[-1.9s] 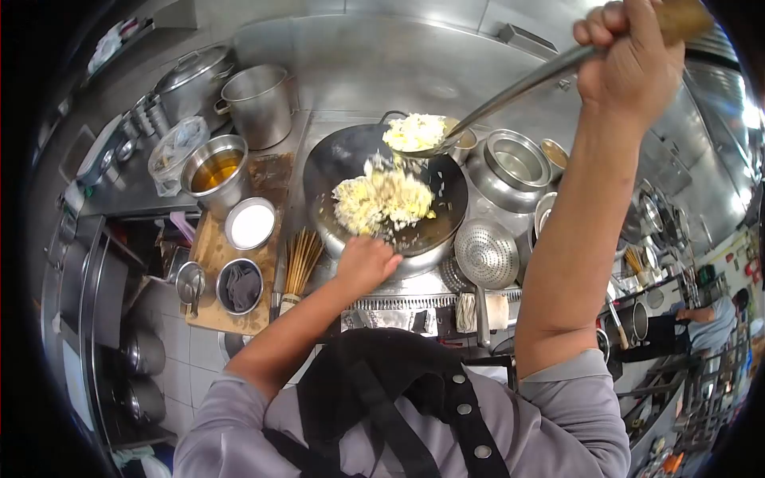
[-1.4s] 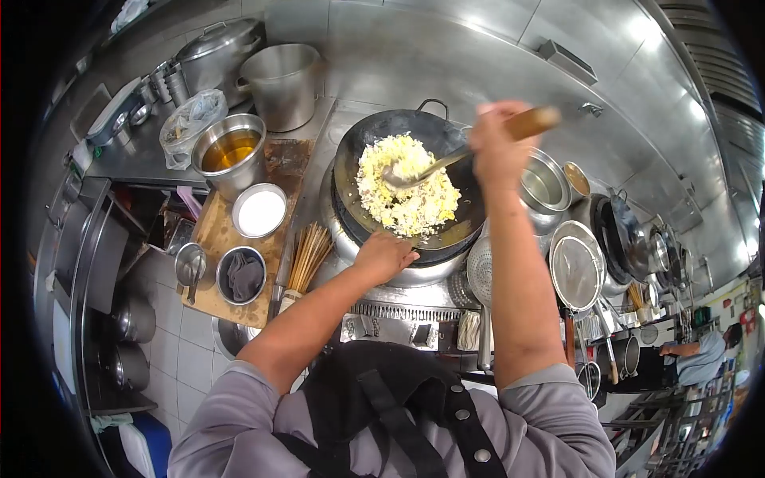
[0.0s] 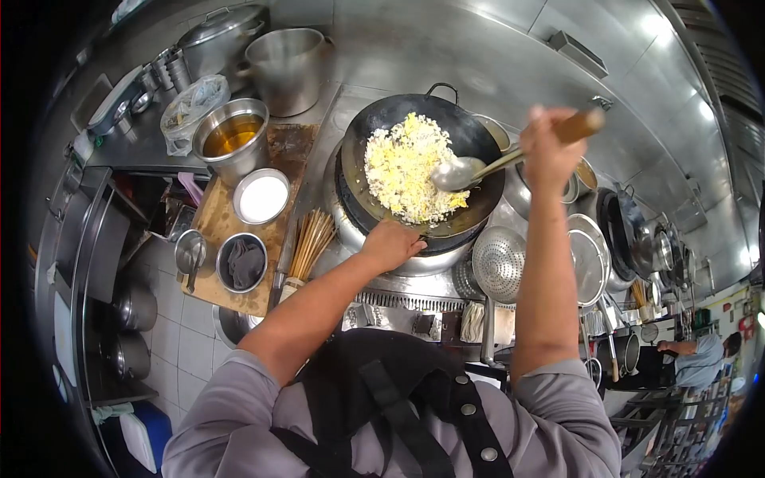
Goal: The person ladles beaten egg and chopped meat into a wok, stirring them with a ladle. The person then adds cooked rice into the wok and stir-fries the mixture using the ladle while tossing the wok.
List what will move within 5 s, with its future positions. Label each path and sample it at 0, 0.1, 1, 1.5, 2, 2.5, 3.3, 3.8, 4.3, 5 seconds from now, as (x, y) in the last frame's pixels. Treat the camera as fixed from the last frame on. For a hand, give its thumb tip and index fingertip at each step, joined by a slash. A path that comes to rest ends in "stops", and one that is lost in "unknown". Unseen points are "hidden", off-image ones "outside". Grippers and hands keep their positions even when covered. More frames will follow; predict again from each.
long metal ladle with wooden handle: (502, 163) (491, 163) (469, 147) (471, 133) (507, 161) (475, 142) (471, 134) (445, 144) (514, 194) (475, 172)
right hand: (530, 102)/(536, 111) (528, 123)/(534, 131) (472, 95)/(487, 105) (493, 85)/(502, 92) (545, 112)/(553, 118) (517, 94)/(526, 102) (522, 85)/(528, 96) (486, 84)/(498, 93) (538, 132)/(549, 140) (485, 128)/(499, 133)

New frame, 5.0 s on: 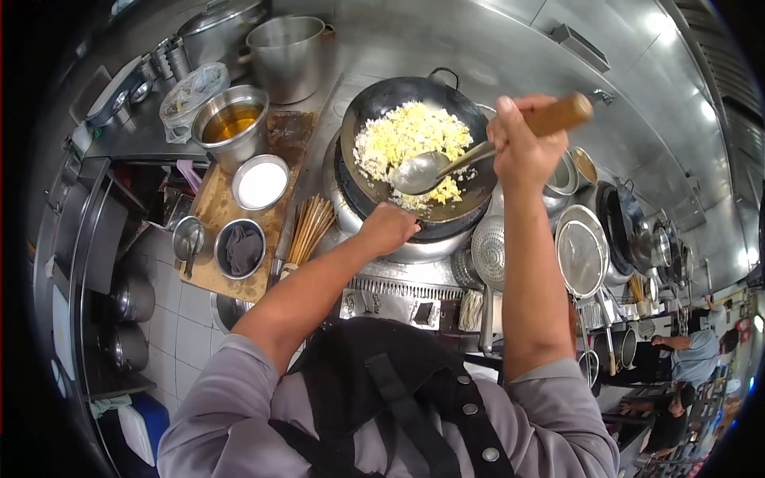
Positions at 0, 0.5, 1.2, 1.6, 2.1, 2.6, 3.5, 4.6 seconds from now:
long metal ladle with wooden handle: (476, 154) (485, 132) (480, 119) (491, 143) (483, 131) (475, 119) (503, 117) (522, 180)
right hand: (487, 111)/(501, 117) (511, 82)/(519, 90) (529, 80)/(534, 89) (511, 80)/(520, 86) (485, 76)/(496, 86) (494, 66)/(502, 74) (531, 68)/(538, 76) (556, 124)/(565, 136)

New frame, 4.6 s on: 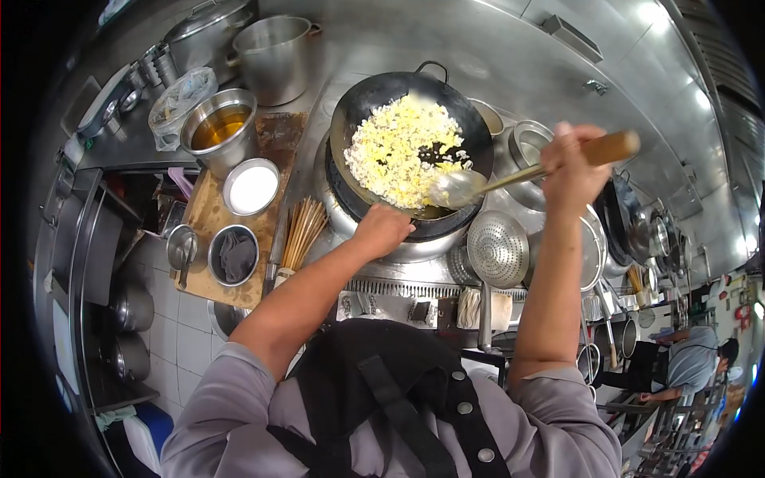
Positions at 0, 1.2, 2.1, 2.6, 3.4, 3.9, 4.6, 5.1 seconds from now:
black wok: (411, 146) (410, 146) (412, 145) (411, 145) (408, 147) (414, 145) (410, 166) (408, 174)
long metal ladle with wooden handle: (516, 177) (460, 106) (494, 116) (480, 118) (434, 125) (474, 107) (490, 152) (485, 204)
left hand: (413, 225)/(399, 227) (413, 224)/(401, 226) (412, 226)/(399, 228) (412, 229)/(399, 230) (412, 229)/(400, 229) (415, 226)/(402, 227) (434, 242)/(411, 245) (419, 264)/(395, 263)
right hand: (550, 118)/(560, 129) (477, 51)/(486, 59) (534, 75)/(543, 85) (502, 68)/(514, 72) (452, 73)/(465, 78) (510, 62)/(517, 71) (525, 90)/(530, 97) (582, 94)/(580, 93)

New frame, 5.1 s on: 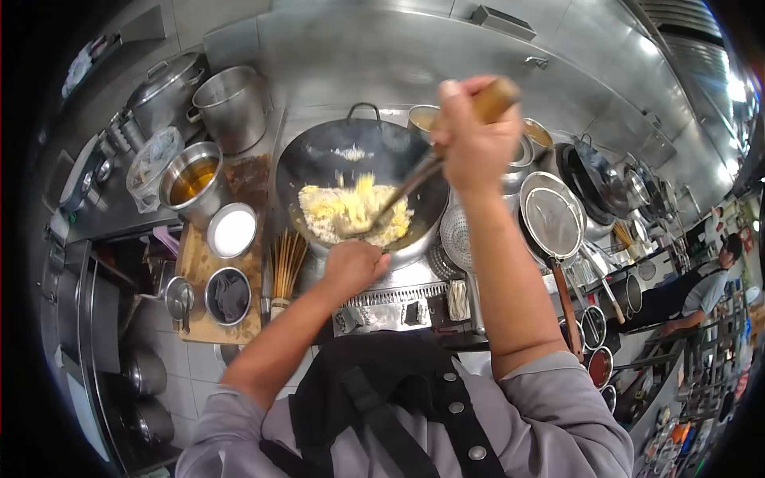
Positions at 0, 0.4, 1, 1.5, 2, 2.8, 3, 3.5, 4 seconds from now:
black wok: (362, 185) (363, 190) (358, 216) (357, 203) (363, 194) (360, 194) (359, 210) (360, 170) (364, 172)
long metal ladle with wooden handle: (409, 185) (406, 173) (421, 127) (437, 140) (404, 165) (411, 169) (414, 141) (409, 231) (417, 212)
left hand: (390, 263)/(369, 268) (389, 264)/(368, 267) (382, 302)/(364, 305) (381, 294)/(360, 296) (383, 270)/(362, 273) (385, 270)/(365, 274) (382, 300)/(363, 304) (379, 235)/(366, 236) (381, 233)/(366, 237)
right hand: (463, 70)/(468, 69) (441, 47)/(458, 57) (454, 27)/(467, 35) (464, 12)/(475, 19) (423, 37)/(438, 45) (429, 35)/(444, 43) (443, 52)/(459, 56) (465, 298)/(443, 244) (419, 285)/(427, 235)

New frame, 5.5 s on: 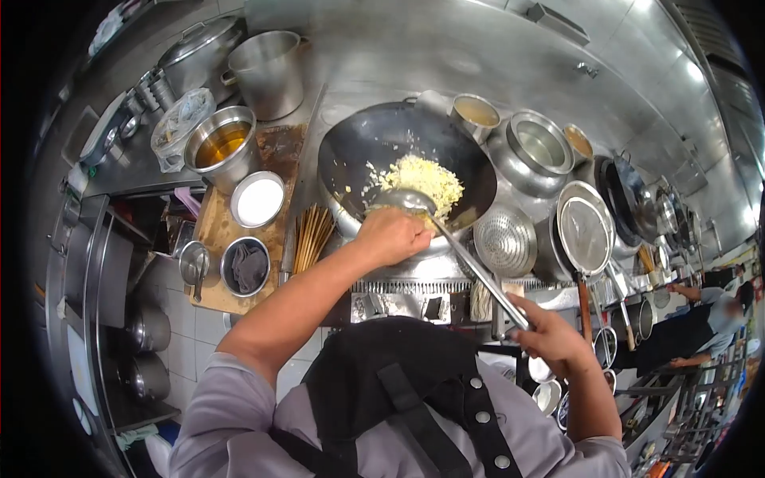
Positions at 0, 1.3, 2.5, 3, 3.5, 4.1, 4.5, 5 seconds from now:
black wok: (406, 170) (412, 185) (408, 158) (413, 159) (413, 155) (416, 155) (413, 154) (418, 163)
long metal ladle with wooden handle: (469, 259) (475, 271) (444, 213) (443, 208) (484, 205) (468, 186) (451, 173) (468, 220)
left hand: (429, 231)/(410, 236) (421, 274)/(393, 277) (419, 226)/(404, 225) (420, 225)/(403, 225) (420, 223)/(403, 223) (416, 224)/(398, 223) (418, 220)/(400, 223) (431, 252)/(411, 256)
right hand: (514, 328)/(508, 289) (513, 346)/(511, 306) (446, 258)/(454, 232) (449, 249)/(453, 226) (492, 250)/(490, 236) (476, 216)/(473, 205) (459, 210)/(465, 193) (495, 286)/(497, 256)

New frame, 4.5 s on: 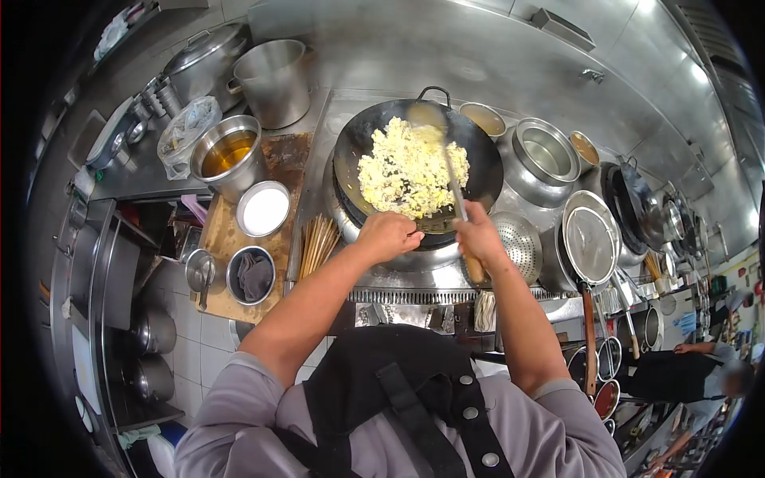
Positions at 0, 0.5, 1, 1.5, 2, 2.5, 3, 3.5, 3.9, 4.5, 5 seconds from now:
black wok: (417, 166) (422, 176) (422, 191) (415, 211) (409, 211) (416, 169) (417, 168) stops
long metal ladle with wooden handle: (455, 185) (471, 234) (466, 242) (465, 244) (481, 242) (458, 216) (453, 219) (450, 252) (429, 217) (443, 195) (440, 185)
left hand: (421, 233)/(404, 235) (434, 265)/(414, 268) (432, 289)/(409, 293) (421, 301)/(398, 305) (420, 304)/(398, 306) (423, 235)/(408, 237) stops
right hand: (463, 223)/(469, 205) (497, 299)/(500, 269) (490, 310)/(494, 279) (492, 318)/(496, 286) (499, 310)/(501, 282) (456, 268)/(464, 240) (464, 270)/(466, 244) (491, 283)/(473, 268) (446, 251)/(443, 238) (464, 226)/(457, 216) (450, 224)/(453, 205)

